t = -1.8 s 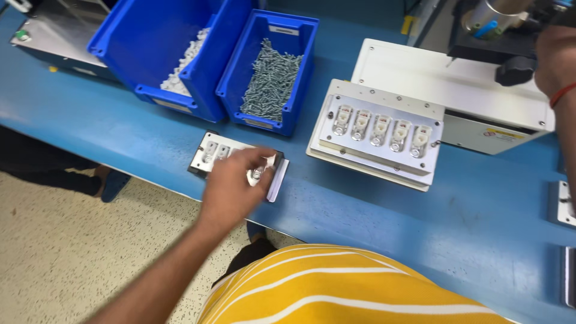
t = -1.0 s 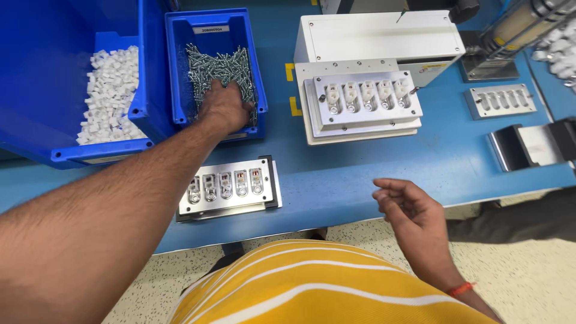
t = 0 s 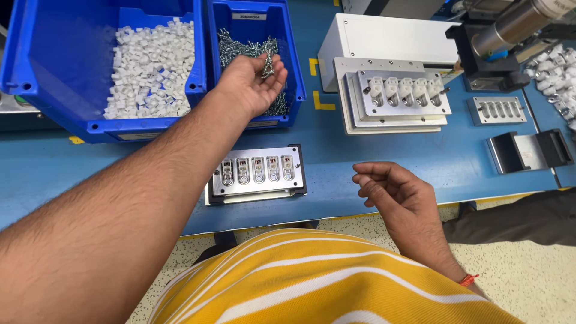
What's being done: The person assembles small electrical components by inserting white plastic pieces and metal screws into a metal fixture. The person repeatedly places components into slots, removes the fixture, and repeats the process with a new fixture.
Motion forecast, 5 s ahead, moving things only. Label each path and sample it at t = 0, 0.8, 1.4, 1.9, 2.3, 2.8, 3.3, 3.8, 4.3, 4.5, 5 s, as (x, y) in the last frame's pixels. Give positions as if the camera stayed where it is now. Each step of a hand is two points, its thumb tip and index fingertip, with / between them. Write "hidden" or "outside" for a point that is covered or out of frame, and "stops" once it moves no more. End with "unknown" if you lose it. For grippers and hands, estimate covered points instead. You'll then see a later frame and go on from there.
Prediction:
handful of metal screws: (267, 66) (246, 65) (247, 99) (220, 176) (181, 195) (199, 217) (198, 222) (204, 217) (178, 222) (178, 223) (214, 224)
left hand: (261, 60)/(270, 55) (238, 49)/(246, 59) (250, 103)/(261, 91) (216, 180)/(229, 168) (181, 199)/(200, 185) (193, 229)/(206, 185) (183, 242)/(207, 190) (208, 228)/(224, 210) (188, 231)/(199, 213) (189, 232)/(201, 210) (220, 234)/(224, 204)
right hand: (362, 182)/(356, 171) (330, 168)/(324, 156) (264, 107)/(260, 87) (239, 179)/(236, 166) (212, 160)/(214, 152) (209, 172)/(213, 167) (216, 165)/(220, 163) (265, 169)/(259, 171) (242, 193)/(244, 186) (241, 197)/(244, 192) (225, 234)/(221, 221)

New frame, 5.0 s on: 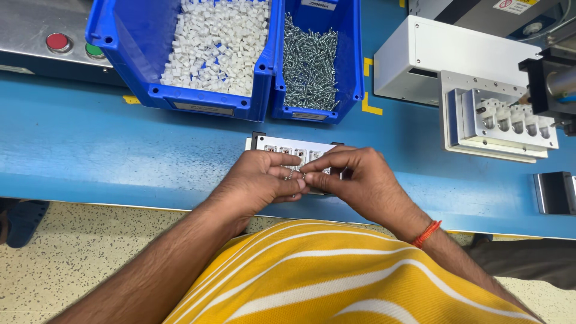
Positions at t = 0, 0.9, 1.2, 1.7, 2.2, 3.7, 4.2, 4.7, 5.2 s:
handful of metal screws: (293, 176) (299, 181) (307, 181) (313, 183) (312, 181) (303, 165) (315, 156) (299, 157) (299, 154)
left hand: (302, 182)/(299, 163) (305, 192)/(309, 166) (313, 190)/(314, 162) (318, 189)/(319, 164) (316, 187)/(309, 158) (309, 155)/(311, 150) (322, 146)/(323, 139) (309, 149)/(312, 144) (310, 157)/(315, 149)
right hand: (310, 182)/(305, 172) (310, 152)/(311, 143) (316, 150)/(318, 147) (319, 149)/(326, 146) (322, 139)/(326, 137) (370, 151)/(374, 146) (343, 159)/(344, 142) (351, 142)/(351, 137) (332, 143)/(335, 138)

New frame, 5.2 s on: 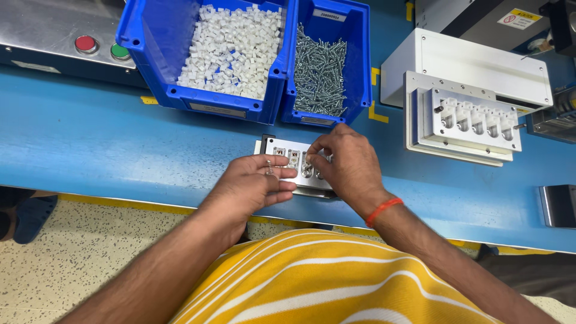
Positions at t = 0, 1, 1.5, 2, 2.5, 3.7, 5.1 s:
handful of metal screws: (269, 168) (261, 164) (259, 163) (281, 162) hidden hidden hidden
left hand: (280, 173)/(289, 164) (263, 165)/(270, 152) (270, 165)/(272, 150) (280, 167)/(284, 136) (267, 153)/(269, 137) (271, 85)/(255, 51) (342, 107)/(352, 111)
right hand: (309, 158)/(313, 152) (301, 155)/(302, 146) (293, 156)/(304, 147) (288, 162)/(289, 158) (302, 151)/(300, 145) (375, 176)/(374, 173) (361, 121)/(360, 109)

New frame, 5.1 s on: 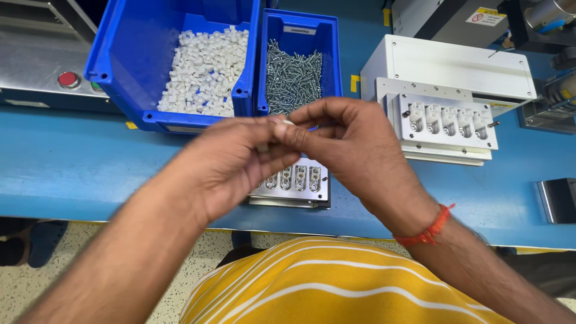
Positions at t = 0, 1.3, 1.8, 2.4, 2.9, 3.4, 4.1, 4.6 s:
handful of white plastic pieces: (277, 137) (243, 186) (249, 193) (257, 195) (244, 189) (236, 195) (247, 175) (252, 174)
left hand: (276, 121)/(289, 124) (243, 165)/(256, 171) (251, 173)/(262, 176) (266, 168)/(275, 166) (243, 172)/(260, 170) (236, 174)/(254, 183) (242, 168)/(257, 176) (249, 176)/(256, 169)
right hand: (287, 135)/(290, 123) (314, 174)/(316, 173) (311, 175)/(314, 174) (271, 190)/(280, 170) (309, 171)/(310, 166) (300, 177)/(299, 172) (297, 173)/(300, 172) (295, 170)/(299, 168)

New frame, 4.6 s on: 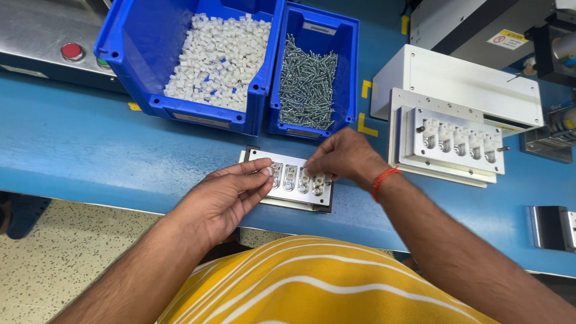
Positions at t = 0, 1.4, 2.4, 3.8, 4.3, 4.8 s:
handful of white plastic pieces: (266, 171) hidden (258, 175) (231, 169) (240, 165) (244, 164)
left hand: (264, 173)/(270, 166) (252, 180)/(264, 173) (255, 167)/(269, 178) (226, 164)/(233, 165) (232, 162)/(238, 162) (238, 164)/(242, 166)
right hand: (307, 171)/(312, 170) (296, 170)/(298, 169) (296, 170)/(299, 160) (277, 171)/(279, 167) (275, 169)/(279, 168) (267, 172)/(268, 161)

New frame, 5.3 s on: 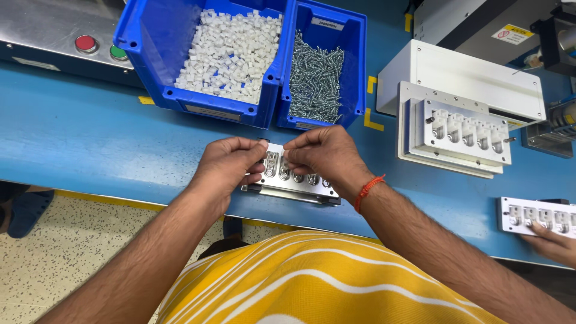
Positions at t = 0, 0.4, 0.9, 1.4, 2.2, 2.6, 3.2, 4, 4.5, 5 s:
five-slot metal fixture plate: (295, 174) (295, 174) (295, 174) (295, 174) (295, 174) (295, 174) (295, 174) (281, 169) (318, 182) outside
small white electrical components: (278, 166) (278, 166) (278, 166) (274, 151) (292, 164) (277, 141) (198, 132) hidden hidden hidden
small white electrical components: (312, 178) (312, 178) (312, 178) (293, 147) (327, 168) (328, 160) (205, 125) hidden hidden hidden
left hand: (266, 145)/(266, 152) (264, 167)/(260, 160) (273, 175)/(267, 152) (277, 157)/(270, 141) (292, 177)/(292, 156) (292, 141)/(287, 137) (173, 115)/(194, 107) unknown
right hand: (287, 153)/(286, 152) (277, 152)/(279, 153) (276, 153)/(280, 151) (291, 159)/(295, 141) (326, 176)/(334, 155) (320, 166)/(326, 147) (205, 148)/(203, 101) (274, 199)/(277, 138) (311, 211)/(314, 153) (543, 220)/(554, 181)

